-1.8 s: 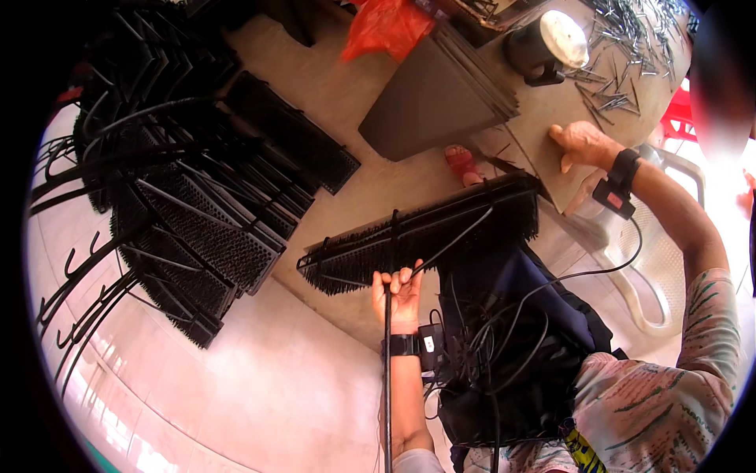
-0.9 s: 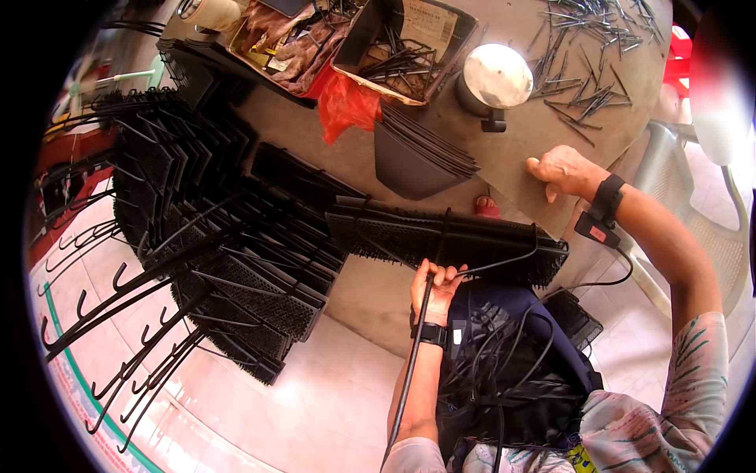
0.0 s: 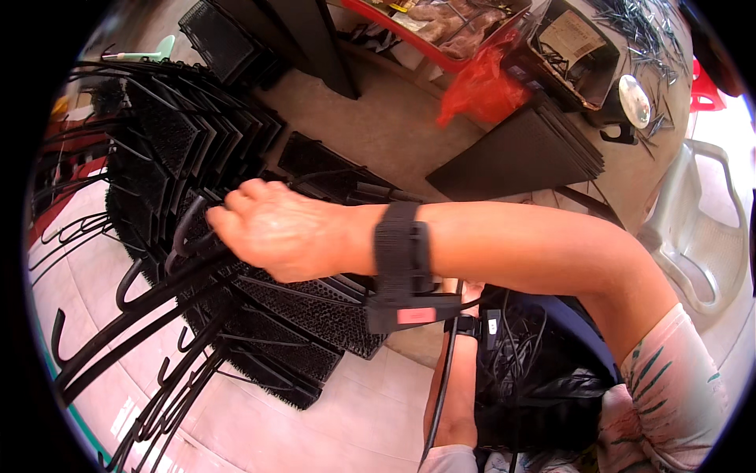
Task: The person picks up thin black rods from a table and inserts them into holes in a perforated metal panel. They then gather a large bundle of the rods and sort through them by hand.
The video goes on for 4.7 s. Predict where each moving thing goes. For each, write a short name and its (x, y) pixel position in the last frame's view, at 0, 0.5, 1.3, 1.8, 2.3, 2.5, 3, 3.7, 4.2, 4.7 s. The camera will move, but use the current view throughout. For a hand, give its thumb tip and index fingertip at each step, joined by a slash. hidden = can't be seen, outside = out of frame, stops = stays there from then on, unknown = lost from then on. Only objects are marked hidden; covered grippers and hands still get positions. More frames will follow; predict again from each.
black perforated metal rack with hooked pole: (430, 223) (371, 207) (371, 174) (386, 177) (351, 150) (365, 157) (368, 161) (362, 174) (362, 174) hidden
black perforated metal rack with hooked pole: (337, 171) (316, 190) (341, 135) (334, 137) (384, 104) (391, 100) (392, 109) (482, 138) hidden hidden
left hand: (455, 256)/(461, 267) (431, 243)/(439, 253) (397, 204)/(404, 197) (369, 168)/(371, 178) (349, 157)/(352, 163) (346, 157)/(351, 160) (359, 162)/(353, 156) (481, 184)/(468, 175) (691, 219)/(693, 215) (673, 232)/(674, 227)
right hand: (262, 244)/(228, 218) (238, 164)/(243, 146) (283, 84)/(289, 69) (302, 71)/(307, 63) (302, 122)/(288, 124) (283, 155)/(279, 155) (307, 179)/(308, 164) (544, 254)/(544, 244) (623, 288)/(623, 286) (598, 295)/(598, 297)

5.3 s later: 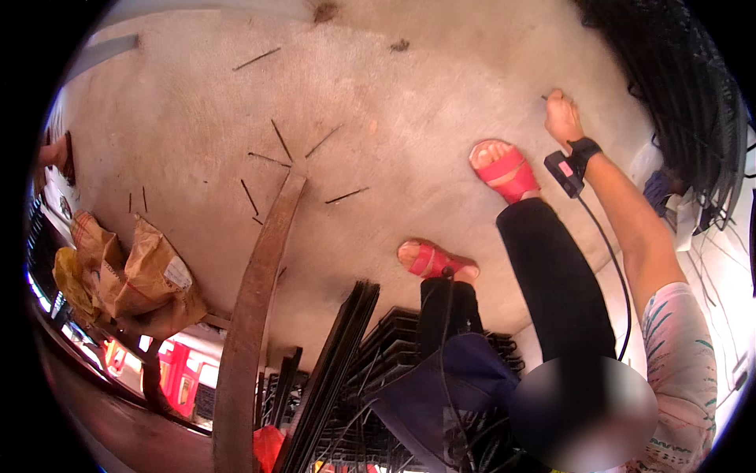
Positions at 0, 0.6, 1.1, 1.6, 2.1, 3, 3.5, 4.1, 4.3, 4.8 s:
small bunch of thin black rods: (282, 142) (282, 142) (282, 142) (258, 157) (256, 164) (189, 141) (217, 154) (227, 159) (265, 147) (265, 148)
right hand: (557, 111)/(554, 104) (448, 126)/(441, 118) (242, 190)/(236, 187) (249, 192)/(248, 187) (283, 159)/(277, 152) (245, 20)/(251, 14) (313, 156)/(296, 146) (314, 132)/(296, 124) (348, 151)/(330, 140) (340, 153)/(334, 141)

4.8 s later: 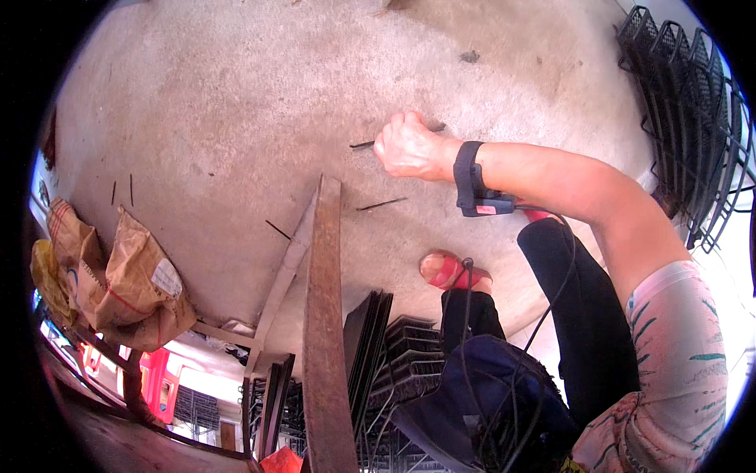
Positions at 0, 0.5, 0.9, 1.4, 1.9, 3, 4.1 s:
small bunch of thin black rods: (374, 144) (397, 122) (399, 123) (382, 141) (371, 212) outside hidden
right hand: (403, 157)/(396, 143) (416, 127)/(413, 121) (416, 132)/(411, 124) (391, 144)/(397, 135) (393, 215)/(394, 207) (551, 336)/(561, 313) unknown

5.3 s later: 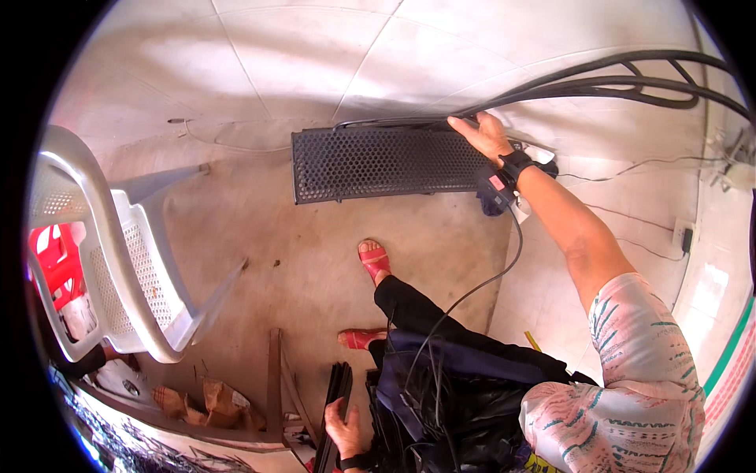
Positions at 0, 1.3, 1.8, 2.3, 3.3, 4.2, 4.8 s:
black perforated metal rack with hooked pole: (396, 162) (421, 275) (359, 400) (268, 419) (221, 424) (202, 427) (170, 417)
left hand: (354, 409)/(342, 402) (313, 458)/(300, 453) outside outside outside outside (158, 458)/(152, 457)
right hand: (453, 121)/(468, 121) (491, 343)/(492, 335) outside unknown

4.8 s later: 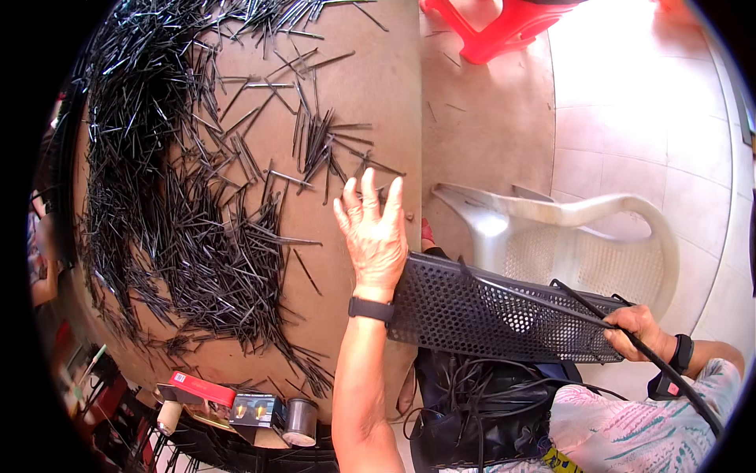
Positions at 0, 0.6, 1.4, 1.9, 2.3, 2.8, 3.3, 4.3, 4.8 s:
black perforated metal rack with hooked pole: (502, 313) (504, 291) (465, 330) (463, 339) (464, 339) (459, 340) (432, 367) (338, 420) (346, 418)
large pile of thin black rods: (219, 254) (222, 265) (254, 289) (256, 316) stops
black printed cardboard box: (256, 414) (256, 414) (256, 414) (256, 414) (256, 414) (256, 414) (264, 438) (265, 444) (265, 446)
left hand: (396, 215)/(395, 185) (274, 278)/(224, 271) (306, 382)/(289, 401) (290, 410)/(279, 420) (275, 399)/(280, 410) (285, 437)/(274, 436) (281, 450)/(279, 452) (277, 458)/(274, 457) (274, 466)/(270, 465)
right hand: (609, 336)/(609, 331) (626, 294)/(625, 287) (584, 353)/(586, 344) (583, 360)/(586, 352) (584, 358)/(588, 351) (582, 361)/(585, 352) (562, 387)/(559, 378) (354, 421)/(335, 411) (368, 405)/(332, 391)

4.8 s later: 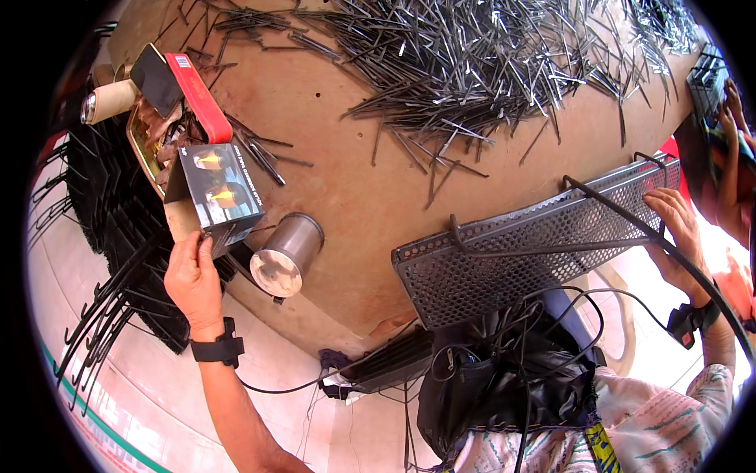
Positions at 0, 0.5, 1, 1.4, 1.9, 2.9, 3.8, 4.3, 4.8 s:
large pile of thin black rods: (461, 61) (461, 61) (461, 61) (461, 61) (461, 61) (430, 24) (419, 13) stops
black printed cardboard box: (215, 195) (209, 200) (194, 207) (194, 202) (200, 191) (221, 199) (235, 185) stops
left hand: (204, 240)/(197, 232) (195, 246)/(188, 238) (177, 248)/(170, 240) (175, 244)/(168, 237) (180, 234)/(174, 228) (236, 235)/(232, 231) (205, 96)/(195, 106) (193, 112)/(194, 113) (195, 115)/(197, 117)
right hand: (649, 241)/(652, 200) (577, 372)/(585, 360) (265, 226)/(271, 214) (253, 231)/(250, 220) (287, 190)/(281, 186) (313, 100)/(310, 82) (234, 110)/(238, 101) (260, 75)/(257, 62) (211, 78)/(200, 64)

